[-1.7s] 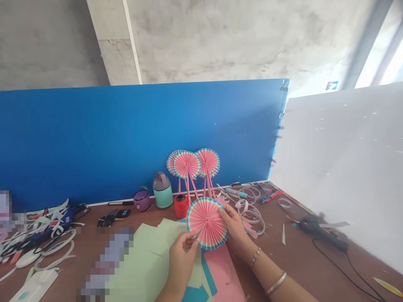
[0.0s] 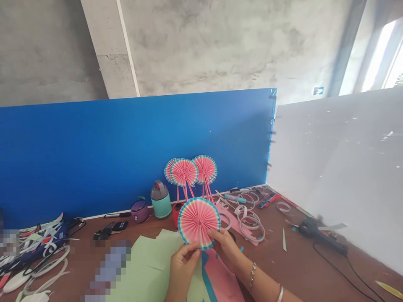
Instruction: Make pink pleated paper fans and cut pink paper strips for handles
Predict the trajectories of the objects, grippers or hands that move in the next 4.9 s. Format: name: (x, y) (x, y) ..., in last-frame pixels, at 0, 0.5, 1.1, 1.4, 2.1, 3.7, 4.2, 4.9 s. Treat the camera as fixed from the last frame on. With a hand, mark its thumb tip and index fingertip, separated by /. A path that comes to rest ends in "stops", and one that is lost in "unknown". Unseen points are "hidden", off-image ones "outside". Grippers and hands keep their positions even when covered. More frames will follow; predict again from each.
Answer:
pink pleated paper fan without handle: (199, 223) (198, 240) (191, 241) (190, 243) (187, 251) (186, 246) (186, 246) (187, 261)
pink paper strip for handle: (224, 212) (224, 212) (224, 212) (224, 212) (224, 212) (224, 212) (224, 211) (188, 239)
left hand: (205, 250)/(205, 246) (183, 235)/(175, 226) (182, 234)/(183, 231) (183, 237)/(183, 231) (178, 241)/(176, 233) (197, 252)/(203, 251) (197, 251)/(203, 252) (186, 238)/(183, 229)
right hand: (210, 231)/(209, 233) (212, 237)/(211, 235) (208, 244)/(203, 228) (212, 233)/(209, 231) (210, 235)/(210, 242) unknown

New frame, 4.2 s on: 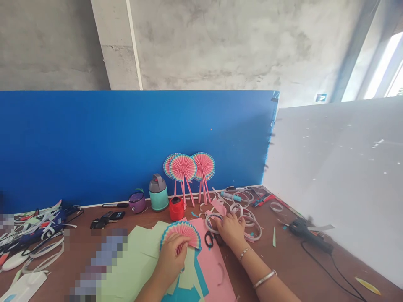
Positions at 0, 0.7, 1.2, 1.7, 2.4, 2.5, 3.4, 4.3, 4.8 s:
pink pleated paper fan without handle: (181, 237) (181, 251) (181, 241) (163, 242) stops
pink paper strip for handle: (219, 206) (184, 228) (195, 213) (182, 229) (190, 236) (193, 241) (197, 249) (192, 248) (192, 247)
left hand: (191, 242)/(197, 243) (181, 229)/(178, 221) (190, 251)/(183, 218) (173, 247)/(179, 238) (188, 252)/(195, 248) (189, 250)/(193, 257) (186, 260)/(191, 264) (184, 260)/(188, 267) (180, 257)/(182, 265)
right hand: (220, 217)/(223, 221) (211, 231)/(200, 224) (215, 217)/(212, 219) (207, 228)/(203, 231) (215, 245)/(208, 246) (216, 247)/(209, 247) (225, 256)/(209, 244) (211, 253)/(207, 260) (217, 251)/(218, 258)

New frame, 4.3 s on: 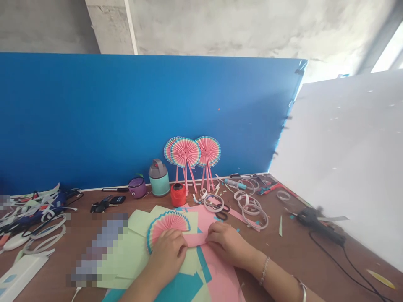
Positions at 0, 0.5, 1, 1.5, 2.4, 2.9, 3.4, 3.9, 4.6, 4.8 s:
left hand: (186, 245)/(190, 251) (182, 242)/(184, 249) (183, 242)/(181, 249) (180, 242)/(181, 247) (193, 245)/(195, 249) (191, 243)/(195, 247) (186, 239)/(189, 247) (184, 239)/(185, 246) (184, 240)/(187, 241) (195, 242)/(198, 237)
right hand: (214, 239)/(210, 245) (220, 237)/(221, 244) (224, 236)/(228, 242) (223, 236)/(229, 239) (218, 241)/(220, 247) (215, 241)/(214, 245) (221, 233)/(221, 238) (228, 232)/(227, 238) stops

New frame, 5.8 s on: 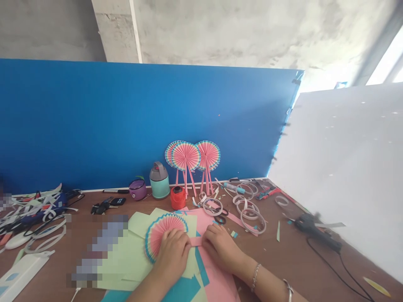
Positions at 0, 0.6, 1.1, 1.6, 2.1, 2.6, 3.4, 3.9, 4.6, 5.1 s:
left hand: (190, 241)/(193, 248) (182, 242)/(187, 245) (181, 244)/(184, 249) (180, 241)/(182, 246) (180, 240)/(182, 245) (186, 243)/(192, 250) (191, 245)/(193, 250) (184, 249)/(192, 251) (178, 250)/(189, 251) (176, 250)/(188, 251)
right hand: (209, 240)/(209, 245) (210, 239)/(214, 243) (210, 240)/(215, 243) (211, 238)/(215, 243) (211, 239)/(215, 243) (210, 240)/(210, 246) (211, 241)/(209, 244) (218, 243)/(215, 245) (227, 237)/(220, 242) (230, 240)/(224, 242)

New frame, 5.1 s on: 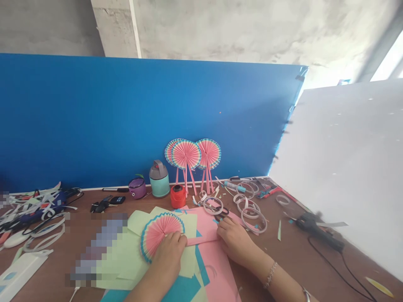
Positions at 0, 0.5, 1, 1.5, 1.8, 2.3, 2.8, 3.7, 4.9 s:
left hand: (175, 249)/(188, 250) (181, 245)/(189, 248) (181, 246)/(189, 249) (190, 244)/(194, 247) (189, 241)/(194, 247) (187, 240)/(192, 244) (190, 242)/(194, 247) (188, 237)/(192, 245) (188, 243)/(195, 244)
right hand: (230, 239)/(225, 241) (229, 236)/(224, 238) (230, 238)/(224, 236) (211, 241)/(210, 245) (213, 236)/(209, 242) (215, 236)/(211, 239) (209, 240)/(211, 245) (212, 234)/(210, 238) (205, 244)/(202, 240)

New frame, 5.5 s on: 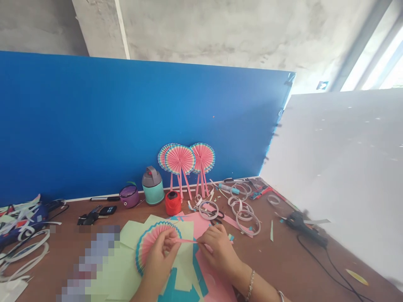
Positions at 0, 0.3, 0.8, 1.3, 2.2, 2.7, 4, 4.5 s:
pink paper strip for handle: (188, 242) (187, 243) (207, 250) (191, 249) (183, 246) (182, 245) (175, 243) (169, 249)
left hand: (182, 242)/(181, 235) (186, 244)/(184, 244) (192, 250)/(191, 255) (186, 249)/(188, 252) (190, 243)/(194, 248) (187, 242)/(192, 245) (182, 239)/(186, 235) (183, 242)/(188, 239)
right hand: (204, 240)/(201, 246) (203, 241)/(199, 244) (198, 250)/(198, 256) (199, 245)/(200, 250) (202, 246)/(199, 251) (200, 244)/(198, 249) (201, 243)/(203, 248) (199, 246)/(201, 250)

